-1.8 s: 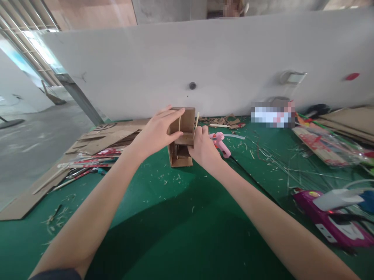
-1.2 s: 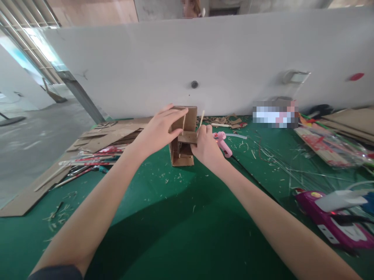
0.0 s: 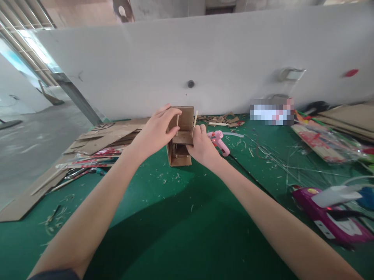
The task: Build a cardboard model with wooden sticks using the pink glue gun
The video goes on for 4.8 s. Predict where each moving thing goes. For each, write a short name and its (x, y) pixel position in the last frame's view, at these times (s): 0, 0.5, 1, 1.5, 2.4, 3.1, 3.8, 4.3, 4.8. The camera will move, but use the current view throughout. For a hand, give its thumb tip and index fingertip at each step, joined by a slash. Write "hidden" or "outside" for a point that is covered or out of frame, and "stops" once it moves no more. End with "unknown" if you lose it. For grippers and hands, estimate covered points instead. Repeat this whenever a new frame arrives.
left hand: (177, 127)/(183, 115) (176, 127)/(183, 116) (175, 127)/(180, 115) (174, 119)/(178, 115) (177, 121)/(179, 118) (175, 118)/(178, 110) (172, 117)/(173, 113) (170, 117)/(174, 114) (169, 117)/(173, 110)
right hand: (192, 144)/(190, 135) (192, 145)/(189, 136) (185, 147)/(191, 134) (192, 128)/(189, 126) (194, 129)/(192, 129) (192, 130)/(187, 129) (190, 131)/(184, 130) (189, 130)/(187, 127) (185, 144)/(187, 128)

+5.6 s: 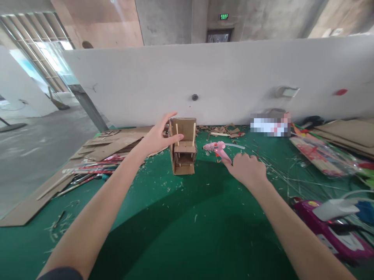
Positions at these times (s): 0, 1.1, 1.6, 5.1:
pink glue gun: (218, 149) (220, 158) (220, 153) (216, 148)
left hand: (180, 136)/(177, 114) (180, 136)/(178, 112) (183, 134)/(174, 112) (145, 146)/(145, 139)
right hand: (223, 160)/(233, 164) (214, 164)/(215, 165) (217, 158)/(220, 161) (194, 181)/(189, 172)

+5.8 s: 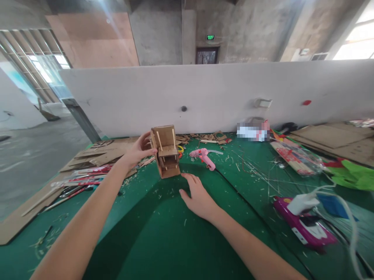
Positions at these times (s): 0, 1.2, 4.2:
cardboard model: (166, 152) (156, 154) (166, 147)
left hand: (156, 150)/(154, 132) (147, 154)/(149, 136) unknown
right hand: (183, 189)/(181, 175) (167, 149)/(168, 145) (180, 195)/(177, 196)

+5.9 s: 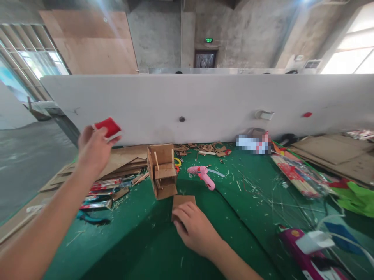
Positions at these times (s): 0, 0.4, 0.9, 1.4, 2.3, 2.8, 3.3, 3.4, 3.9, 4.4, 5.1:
small cardboard square: (183, 204) (182, 225) stops
red thread spool: (108, 129) (151, 202) (166, 208) (166, 206) (160, 202) (150, 210) (130, 210) (132, 209) (145, 211) (139, 206) (160, 203)
left hand: (110, 130)/(103, 128) (151, 210)/(149, 192) (169, 219)/(168, 199) (167, 215)/(165, 198) (165, 209)/(161, 191) (157, 219)/(153, 197) (138, 217)/(133, 198) (139, 218)/(135, 197) (152, 224)/(150, 188) (149, 211)/(153, 189) (153, 213)/(160, 203)
right hand: (178, 222)/(172, 219) (169, 232)/(180, 189) (176, 219)/(172, 216) (185, 227)/(184, 248) (235, 193)/(230, 204) (326, 179)/(309, 193) (285, 174)/(272, 168) (240, 187)/(247, 190) (147, 235)/(145, 218) (174, 191)/(174, 202) (162, 150)/(165, 155)

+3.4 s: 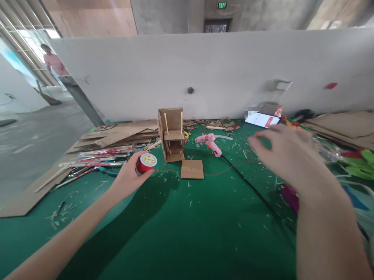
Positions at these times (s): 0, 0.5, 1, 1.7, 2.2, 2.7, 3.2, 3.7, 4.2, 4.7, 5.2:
red thread spool: (147, 163) (160, 155) (154, 155) (171, 159) (173, 165) (161, 174) (137, 164) (170, 165) (168, 171) (172, 178) (171, 176)
left hand: (154, 169)/(149, 154) (167, 164)/(164, 138) (163, 158)/(165, 145) (165, 165)/(171, 159) (168, 169)/(176, 161) (163, 174)/(163, 164) (146, 164)/(140, 154) (169, 173)/(175, 157) (173, 179)/(174, 165) (178, 187)/(178, 173) (177, 185)/(175, 169)
right hand: (248, 140)/(255, 144) (164, 167)/(160, 161) (186, 138)/(186, 149) (173, 110)/(176, 115) (164, 87)/(161, 86) (205, 78)/(199, 78) (266, 126)/(255, 124) (186, 174)/(188, 150) (192, 167)/(189, 178) (201, 172)/(201, 180) (187, 167)/(189, 157)

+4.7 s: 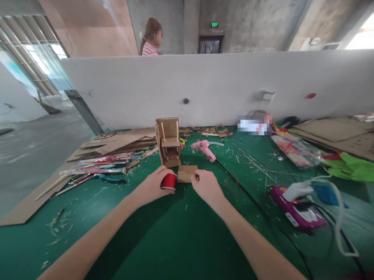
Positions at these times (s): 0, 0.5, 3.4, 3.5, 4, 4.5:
red thread spool: (169, 183) (168, 181) (173, 189) stops
small metal cutting tool: hidden hidden hidden (198, 129) (194, 142) (198, 140)
right hand: (196, 176)/(196, 184) (183, 171)/(184, 162) unknown

